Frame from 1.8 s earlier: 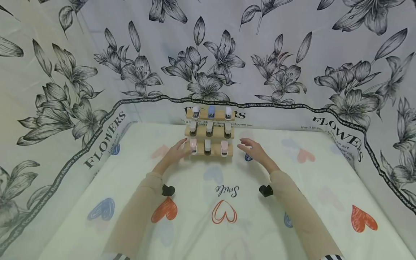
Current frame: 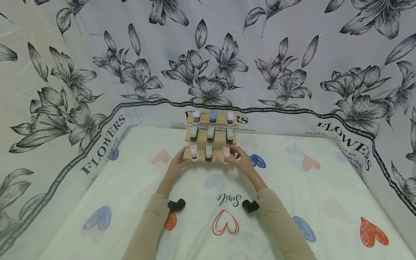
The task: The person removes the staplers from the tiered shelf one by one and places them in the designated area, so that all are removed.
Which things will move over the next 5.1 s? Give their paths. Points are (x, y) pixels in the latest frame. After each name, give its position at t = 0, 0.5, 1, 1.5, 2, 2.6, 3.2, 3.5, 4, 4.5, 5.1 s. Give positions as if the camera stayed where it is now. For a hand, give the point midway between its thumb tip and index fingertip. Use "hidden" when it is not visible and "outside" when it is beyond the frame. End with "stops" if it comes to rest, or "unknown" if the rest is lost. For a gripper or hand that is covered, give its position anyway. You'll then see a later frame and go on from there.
pink mini stapler: (226, 154) (227, 154) (229, 154) (231, 155) (238, 154) (246, 156) (249, 158) stops
right hand: (222, 153) (221, 153) (225, 153) (226, 154) (236, 153) (243, 155) (245, 157) (246, 158) stops

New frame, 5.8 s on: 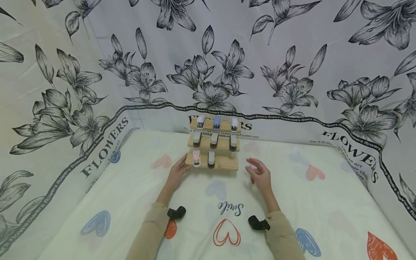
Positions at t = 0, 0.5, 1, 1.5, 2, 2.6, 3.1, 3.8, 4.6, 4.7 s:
right hand: (244, 164) (235, 164) (229, 165) (222, 165) (216, 161) (211, 156) (208, 157) stops

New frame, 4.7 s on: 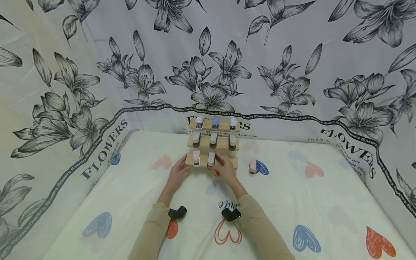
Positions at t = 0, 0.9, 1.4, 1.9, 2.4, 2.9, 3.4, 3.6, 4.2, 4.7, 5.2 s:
gray mini stapler: (211, 160) (214, 161) (219, 163) (228, 164) (234, 163) (249, 159) (264, 160) (265, 161) (268, 163) stops
right hand: (208, 159) (211, 161) (216, 162) (225, 162) (231, 161) (247, 158) (263, 159) (264, 160) (267, 163) stops

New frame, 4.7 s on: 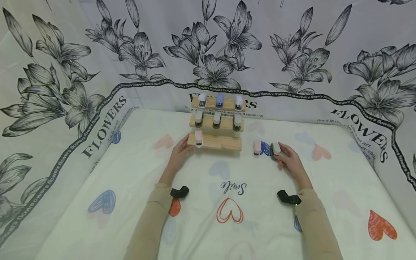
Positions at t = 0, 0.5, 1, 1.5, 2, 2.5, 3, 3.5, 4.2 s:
right hand: (274, 149) (274, 150) (273, 151) (273, 152) (283, 141) (265, 140) (248, 143) (233, 144) (219, 145)

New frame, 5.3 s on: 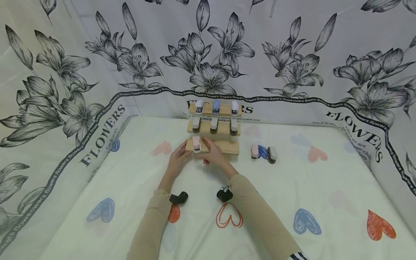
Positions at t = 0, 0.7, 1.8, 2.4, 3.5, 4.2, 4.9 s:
pink mini stapler: (196, 144) (197, 142) (202, 147) (209, 151) (230, 150) (264, 146) (286, 151)
right hand: (195, 146) (192, 142) (198, 147) (204, 150) (227, 149) (260, 146) (284, 151)

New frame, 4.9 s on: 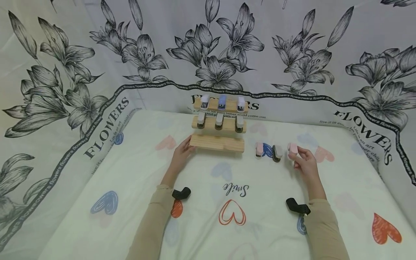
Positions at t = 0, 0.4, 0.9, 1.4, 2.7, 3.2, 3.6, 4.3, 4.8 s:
right hand: (290, 151) (290, 155) (288, 155) (289, 155) (288, 154) (288, 154) (290, 155) (286, 139) (256, 128)

